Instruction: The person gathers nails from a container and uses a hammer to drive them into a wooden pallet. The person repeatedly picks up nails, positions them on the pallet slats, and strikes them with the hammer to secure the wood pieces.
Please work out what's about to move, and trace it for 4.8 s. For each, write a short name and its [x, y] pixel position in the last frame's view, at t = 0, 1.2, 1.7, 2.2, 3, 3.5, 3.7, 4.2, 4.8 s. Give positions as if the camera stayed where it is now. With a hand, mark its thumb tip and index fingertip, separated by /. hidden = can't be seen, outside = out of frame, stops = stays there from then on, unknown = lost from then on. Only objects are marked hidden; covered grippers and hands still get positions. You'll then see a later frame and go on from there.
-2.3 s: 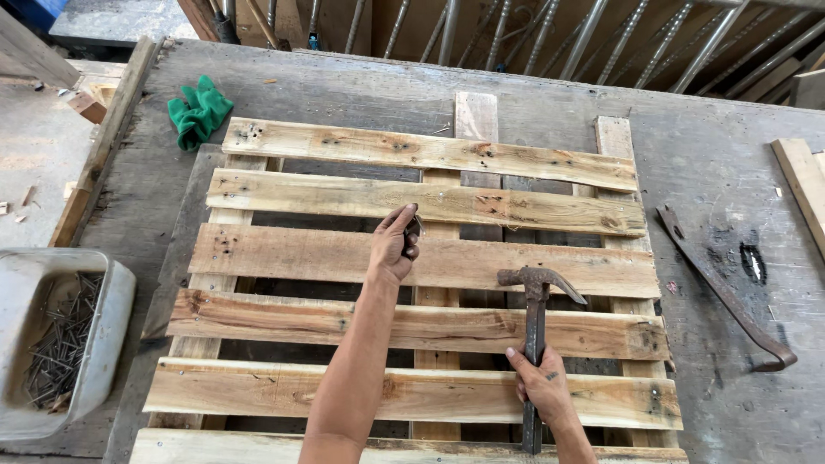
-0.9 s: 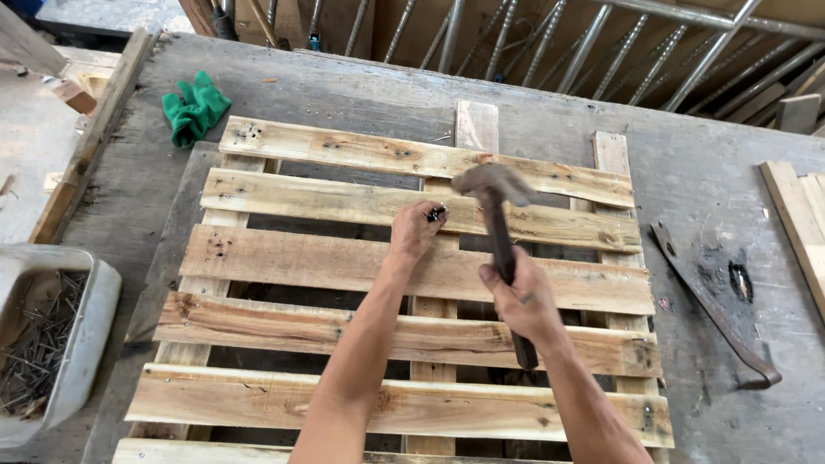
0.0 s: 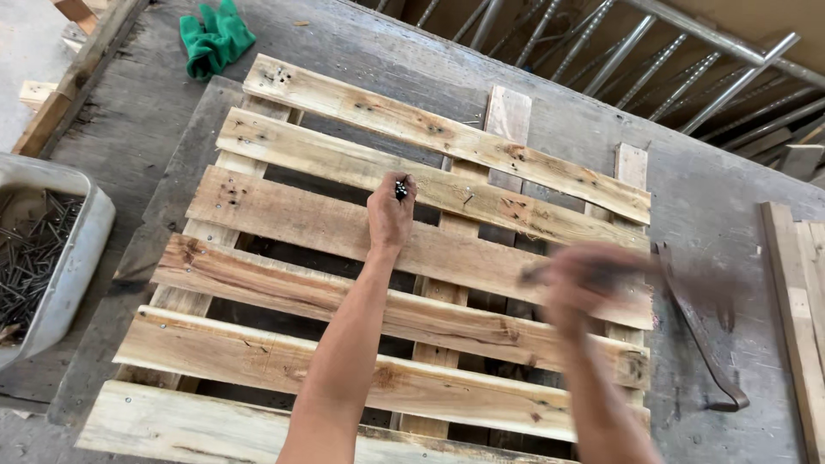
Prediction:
claw hammer: [632, 275] [491, 268] [523, 249] [519, 326] [515, 326] [514, 326] [515, 329] [515, 327] [569, 324]
bunch of nails: [401, 188] [397, 184] [394, 183] [412, 233] [405, 225] [443, 250] [443, 252] [445, 253] [400, 212]
single steel nail: hidden hidden hidden hidden [434, 242] [454, 265] stops
left hand: [412, 182]/[406, 179] [407, 174]/[401, 175] [404, 170]/[401, 175] [409, 198]/[412, 204] [434, 226]/[429, 211] [464, 252]/[459, 244] [464, 254]/[460, 246] [459, 260]/[455, 232] [407, 205]/[401, 188]
right hand: [555, 259]/[556, 263] [488, 265]/[493, 277] [499, 263]/[508, 272] [496, 327]/[500, 336] [492, 330]/[500, 337] [491, 331]/[502, 334] [495, 333]/[505, 336] [500, 332]/[515, 331] [528, 343]/[539, 330]

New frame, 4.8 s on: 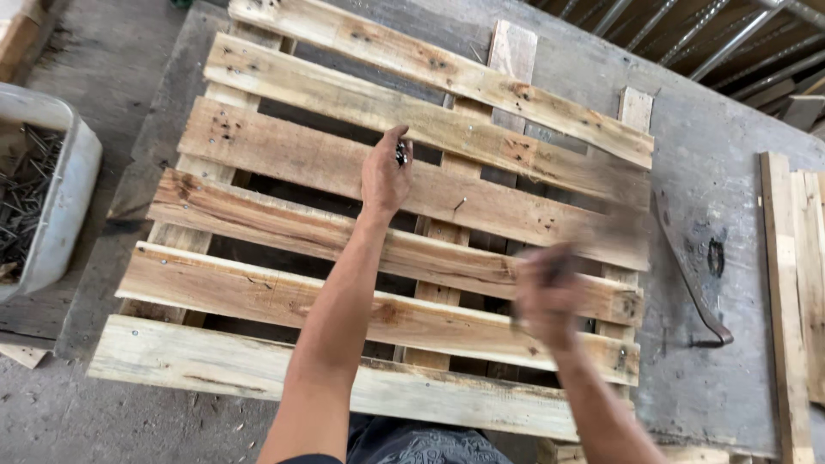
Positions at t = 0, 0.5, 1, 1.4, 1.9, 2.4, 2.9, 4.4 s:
claw hammer: [574, 251] [711, 334] [792, 270] [611, 245] [534, 287] [507, 276] [511, 282] [508, 283]
bunch of nails: [401, 152] [402, 156] [406, 158] [405, 158] [407, 155] [403, 157] [401, 171] [411, 185]
left hand: [408, 144]/[402, 127] [408, 145]/[405, 134] [410, 151]/[406, 138] [410, 150]/[406, 134] [410, 151]/[406, 136] [408, 147]/[404, 136] [392, 144]/[403, 146] [416, 159]/[421, 155]
right hand: [533, 272]/[543, 260] [615, 287]/[642, 276] [774, 356]/[771, 357] [573, 298]/[578, 305] [510, 308]/[515, 317] [480, 283]/[490, 296] [491, 290]/[502, 298] [484, 292]/[498, 305]

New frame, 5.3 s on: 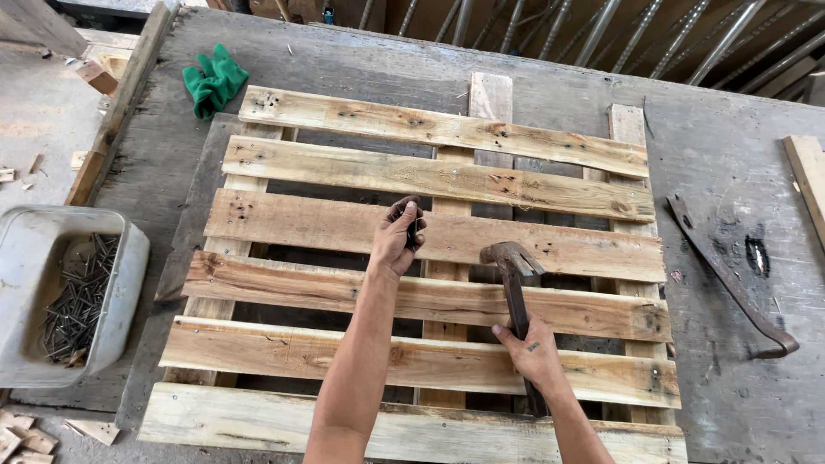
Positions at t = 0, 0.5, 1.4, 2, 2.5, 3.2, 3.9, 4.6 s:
claw hammer: [518, 313] [518, 314] [520, 315] [499, 269] [720, 286] [668, 296] [505, 280] [519, 313]
bunch of nails: [412, 229] [411, 211] [441, 219] [443, 215] [367, 192] [375, 194] [370, 194] [391, 273]
left hand: [412, 205]/[415, 201] [435, 207]/[429, 203] [456, 214]/[452, 210] [458, 214]/[443, 203] [372, 179]/[372, 185] [385, 182]/[376, 188] [380, 179]/[372, 184] [381, 241]/[396, 243]
right hand: [495, 326]/[509, 335] [494, 327]/[509, 335] [498, 323]/[506, 328] [483, 277]/[492, 273] [621, 265]/[626, 261] [560, 296]/[568, 291] [482, 291]/[493, 298] [499, 323]/[508, 336]

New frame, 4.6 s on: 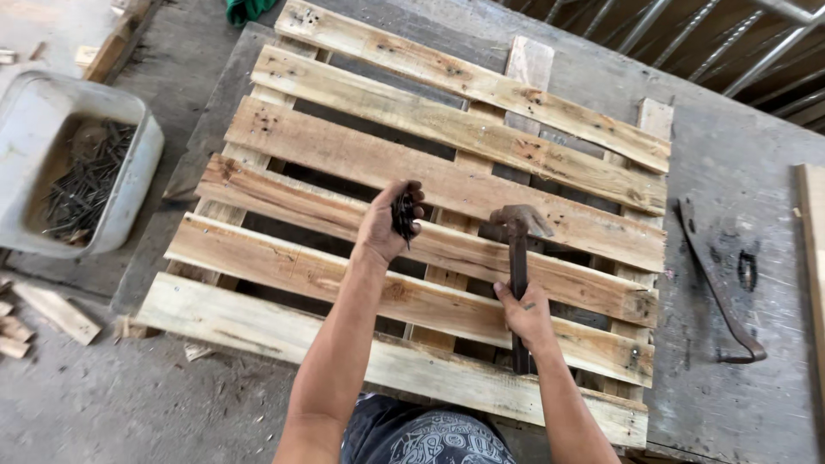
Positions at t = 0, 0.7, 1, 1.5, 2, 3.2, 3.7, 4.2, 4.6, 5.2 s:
claw hammer: [518, 277] [516, 271] [508, 270] [510, 275] [514, 276] [563, 270] [509, 302] [512, 302] [727, 352] [767, 373]
bunch of nails: [404, 214] [413, 256] [395, 265] [415, 236] [419, 233] [420, 244] [436, 250] [379, 250] [439, 372] [478, 420]
single steel nail: hidden [431, 244] [437, 245] [447, 245] [443, 225] [455, 236] stops
left hand: [400, 180]/[414, 186] [414, 222]/[424, 225] [393, 235]/[403, 243] [438, 232]/[429, 229] [439, 230]/[435, 223] [442, 240]/[439, 231] [451, 253]/[448, 246] [361, 219]/[383, 242] [431, 340]/[439, 355] [467, 384]/[489, 413]
right hand: [496, 284]/[503, 297] [493, 278]/[500, 289] [487, 279]/[493, 294] [489, 285]/[495, 295] [492, 286]/[499, 293] [543, 303]/[545, 295] [497, 320]/[502, 311] [499, 323]/[504, 317] [608, 326]/[624, 324] [739, 350]/[705, 340]

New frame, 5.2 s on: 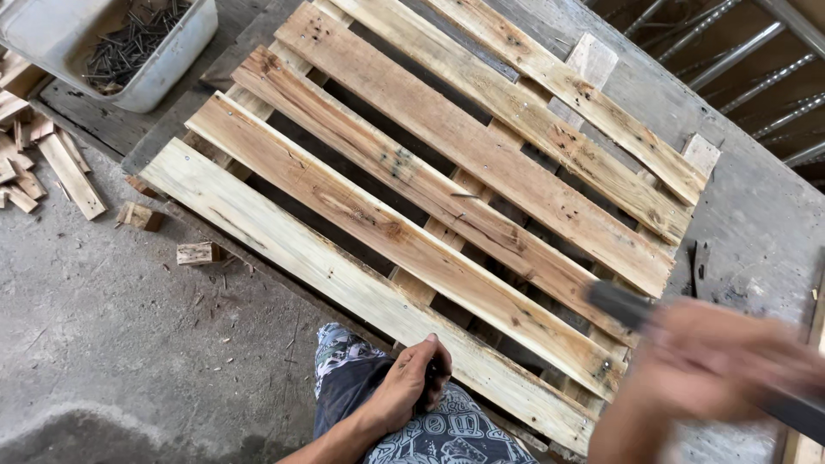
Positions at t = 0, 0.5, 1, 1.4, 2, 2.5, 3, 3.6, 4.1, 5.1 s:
claw hammer: [735, 374] [705, 327] [528, 275] [530, 300] [491, 285] [505, 298] [509, 299] [526, 286] [536, 243] [724, 330]
bunch of nails: [433, 374] [407, 274] [403, 134] [383, 140] [376, 180] [423, 193] [425, 196] [454, 190] [455, 191] [405, 140]
left hand: [433, 338]/[446, 370] [433, 271]/[428, 280] [421, 132]/[418, 133] [397, 121]/[399, 142] [348, 155]/[376, 156] [424, 168]/[437, 164] [437, 168]/[441, 168] [467, 198]/[467, 191] [468, 202]/[466, 192] [421, 135]/[421, 137]
right hand: [714, 346]/[682, 332] [637, 327]/[641, 333] [514, 298]/[516, 308] [520, 307]/[524, 304] [480, 297]/[485, 296] [485, 306]/[494, 312] [487, 307]/[495, 316] [504, 296]/[508, 304] [509, 259]/[516, 265] [718, 336]/[734, 323]

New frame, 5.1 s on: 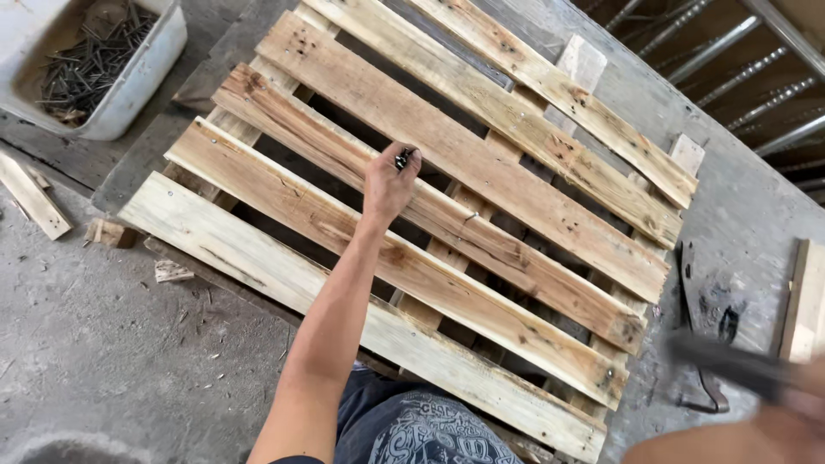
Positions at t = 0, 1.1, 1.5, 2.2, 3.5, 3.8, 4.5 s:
claw hammer: [754, 374] [715, 395] [574, 311] [714, 384] [499, 296] [510, 312] [511, 345]
bunch of nails: [402, 159] [406, 169] [404, 168] [403, 167] [386, 230] [384, 272] [413, 260]
left hand: [420, 153]/[419, 154] [421, 159]/[420, 158] [419, 155]/[416, 154] [419, 155]/[415, 154] [374, 196]/[392, 198] [398, 243]/[405, 240] [438, 259]/[428, 257]
right hand: [749, 381]/[762, 365] [718, 360]/[736, 356] [540, 335]/[550, 330] [654, 336]/[655, 340] [474, 304]/[480, 315] [484, 321]/[488, 331] [488, 362]/[492, 359]

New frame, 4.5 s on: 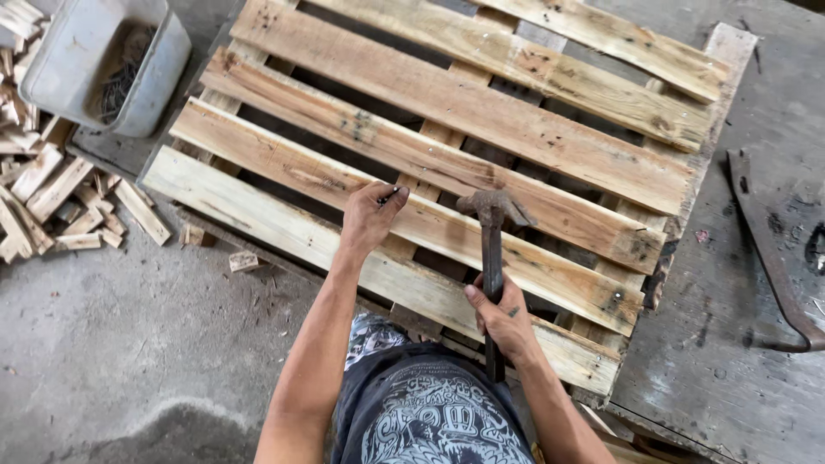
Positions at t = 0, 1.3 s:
claw hammer: [492, 271] [506, 230]
single steel nail: [397, 189] [421, 197]
left hand: [407, 192]/[403, 195] [408, 196]/[409, 179]
right hand: [466, 287]/[476, 288] [482, 276]/[494, 270]

